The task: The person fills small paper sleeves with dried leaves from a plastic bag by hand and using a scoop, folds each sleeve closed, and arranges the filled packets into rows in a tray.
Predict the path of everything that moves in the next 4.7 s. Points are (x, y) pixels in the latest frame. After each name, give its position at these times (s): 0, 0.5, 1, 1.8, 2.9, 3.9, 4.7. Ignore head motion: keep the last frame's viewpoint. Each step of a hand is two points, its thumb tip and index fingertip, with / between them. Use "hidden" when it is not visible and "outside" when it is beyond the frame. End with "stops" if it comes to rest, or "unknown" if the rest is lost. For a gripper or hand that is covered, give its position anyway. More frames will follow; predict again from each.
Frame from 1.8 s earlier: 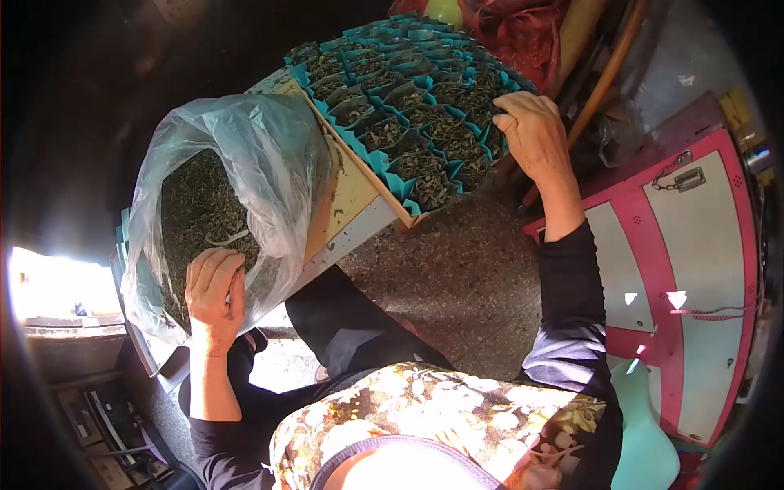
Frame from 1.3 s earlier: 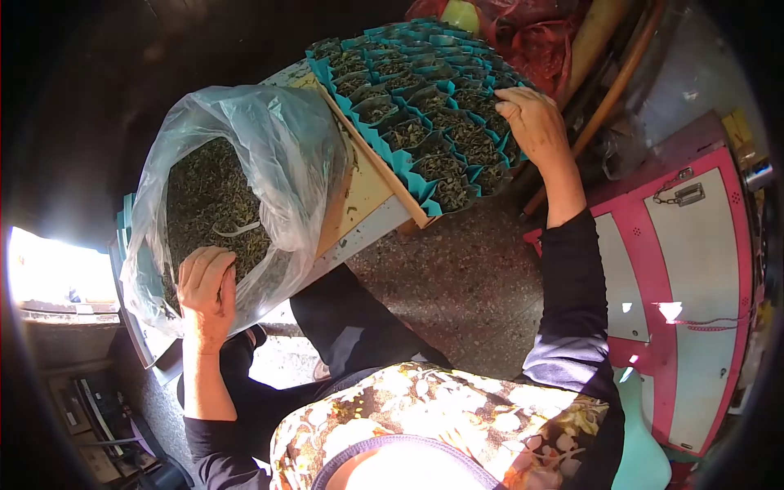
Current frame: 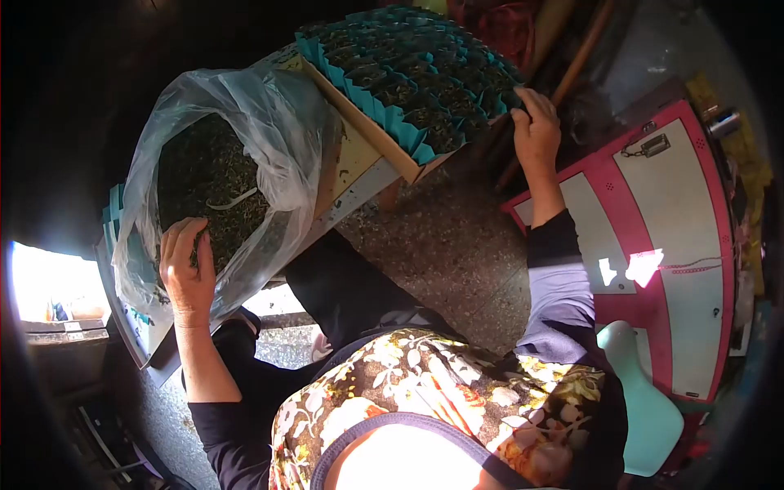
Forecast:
right hand: (520, 106)/(520, 89) (502, 102)/(504, 88) (505, 96)/(503, 83) (511, 98)/(509, 88) (518, 94)/(516, 91) (481, 71)/(478, 66) (486, 72)/(483, 67)

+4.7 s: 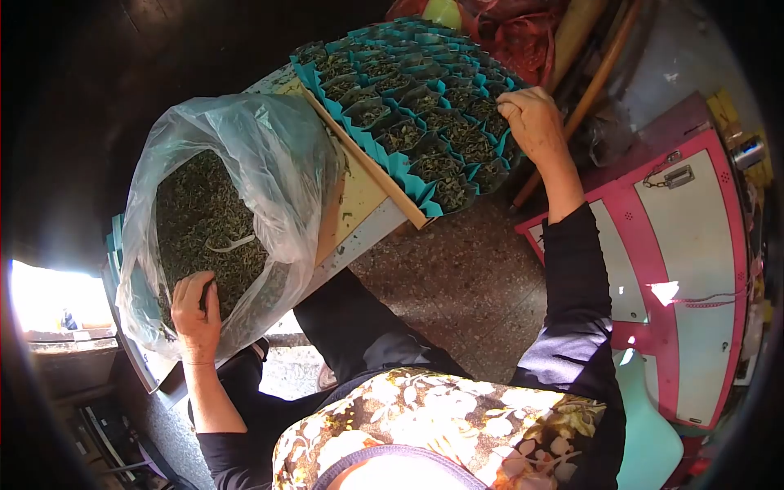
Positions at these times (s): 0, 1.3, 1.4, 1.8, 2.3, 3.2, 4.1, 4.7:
left hand: (208, 287)/(208, 276) (207, 289)/(207, 278) (206, 289)/(206, 278) (205, 289)/(205, 276) (206, 289)/(204, 276) (204, 289)/(202, 277) (198, 287)/(194, 276) (134, 292)/(128, 283)
right hand: (505, 104)/(502, 97) (484, 84)/(484, 79) (482, 81)/(485, 79) (467, 79)/(475, 82) (459, 67)/(465, 74) (446, 48)/(424, 34) (442, 47)/(424, 34) (142, 302)/(120, 311)

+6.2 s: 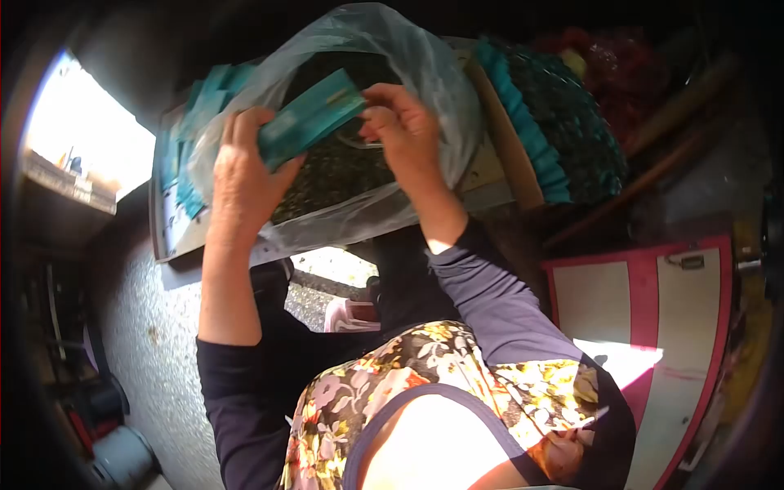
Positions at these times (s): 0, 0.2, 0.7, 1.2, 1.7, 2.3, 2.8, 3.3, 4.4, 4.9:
small translucent plastic spoon: (359, 145) (359, 145) (359, 145) (359, 145) (359, 145) (359, 145) hidden hidden (365, 144) (338, 133)
teal paper sleeve: (311, 118) (322, 120) (340, 125) (329, 121) (323, 127) (311, 139) (303, 156) (285, 140) (250, 132) (245, 133)
left hand: (289, 155)/(268, 113) (298, 153)/(283, 114) (323, 153)/(310, 116) (312, 151)/(296, 111) (306, 154)/(303, 104) (311, 157)/(301, 110) (318, 171)/(295, 124) (309, 167)/(271, 125) (272, 155)/(235, 117) (265, 157)/(227, 117)
right hand: (368, 111)/(362, 94) (372, 118)/(371, 102) (380, 121)/(383, 115) (368, 124)/(374, 108) (349, 140)/(348, 133) (341, 161)/(343, 147) (318, 187)/(303, 157) (296, 166)/(287, 115) (382, 143)/(375, 133) (364, 131)/(354, 127)

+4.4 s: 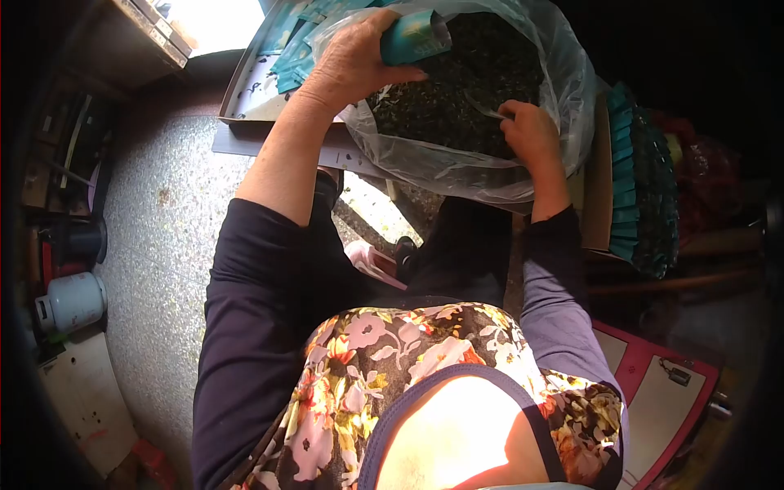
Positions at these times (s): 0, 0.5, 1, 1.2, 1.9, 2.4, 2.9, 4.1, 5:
small translucent plastic spoon: (492, 114) (477, 91) (473, 99) (470, 91) (483, 75) (476, 44) (471, 33) (472, 75) (483, 62)
teal paper sleeve: (412, 39) (408, 37) (416, 46) (413, 50) (422, 63) (432, 51) (434, 47) (417, 46) (421, 55)
left hand: (421, 72)/(405, 18) (415, 69)/(397, 12) (421, 78)/(406, 24) (417, 82)/(401, 32) (420, 96)/(407, 48) (433, 84)/(416, 38) (434, 80)/(411, 39) (418, 77)/(397, 32) (418, 86)/(401, 40)
right hand: (508, 122)/(504, 110) (500, 102)/(492, 94) (485, 98)/(480, 96) (485, 92)/(477, 86) (508, 79)/(495, 70) (482, 40)/(476, 31) (472, 17)/(469, 16) (482, 69)/(477, 67) (505, 60)/(498, 56)

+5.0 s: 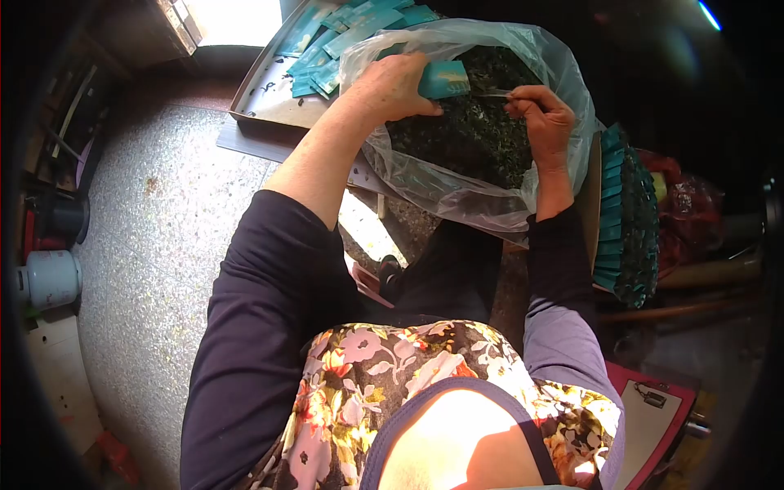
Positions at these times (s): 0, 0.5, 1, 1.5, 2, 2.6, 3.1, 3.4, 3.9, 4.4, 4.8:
small translucent plastic spoon: (495, 96) (488, 71) (482, 124) (488, 103) (505, 95) (499, 63) (483, 56) (529, 66) (480, 103) (513, 94) (503, 74)
teal paper sleeve: (440, 81) (441, 79) (438, 74) (434, 73) (447, 84) (450, 72) (454, 69) (449, 65) (445, 63) (447, 67) (452, 72)
left hand: (433, 111)/(423, 63) (439, 108)/(425, 69) (432, 105)/(419, 62) (432, 104)/(416, 59) (440, 109)/(428, 70) (451, 104)/(436, 60) (462, 103)/(444, 57) (457, 98)/(440, 53) (454, 93)/(434, 52) (453, 97)/(436, 51) (454, 103)/(441, 58)
right hand: (517, 97)/(513, 92) (510, 68)/(504, 64) (499, 123)/(493, 118) (506, 107)/(498, 99) (527, 96)/(519, 91) (524, 53)/(507, 51) (504, 47)/(494, 47) (557, 66)/(548, 62) (499, 104)/(492, 100) (535, 102)/(527, 93) (534, 78)/(523, 72)

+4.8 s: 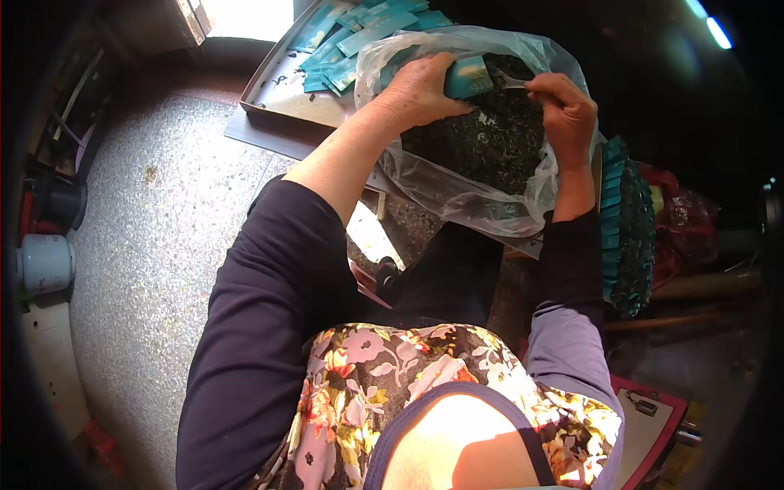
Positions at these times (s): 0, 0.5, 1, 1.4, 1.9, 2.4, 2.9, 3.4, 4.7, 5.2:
small translucent plastic spoon: (513, 83) (503, 67) (504, 116) (481, 135) (483, 136) stops
teal paper sleeve: (466, 78) (465, 72) (457, 58) (463, 67) (474, 59) (499, 71) (547, 89) (528, 107) (522, 116) (522, 116)
teal paper sleeve: hidden hidden hidden hidden hidden hidden hidden hidden (418, 22) (502, 91)
left hand: (465, 109)/(455, 63) (468, 103)/(454, 59) (472, 92)/(455, 49) (482, 96)/(469, 55) (464, 81)/(448, 42) (476, 85)/(458, 41) (482, 96)/(466, 26) (392, 24)/outside (430, 35)/(404, 3) (473, 124)/(463, 73)
right hand: (544, 89)/(535, 83) (532, 61)/(522, 57) (535, 128)/(528, 118) (503, 162)/(496, 147) (490, 82)/(500, 53) (487, 69)/(482, 57) (576, 89)/(570, 83) (574, 118)/(569, 102) (536, 105)/(541, 79) (533, 102)/(533, 90)

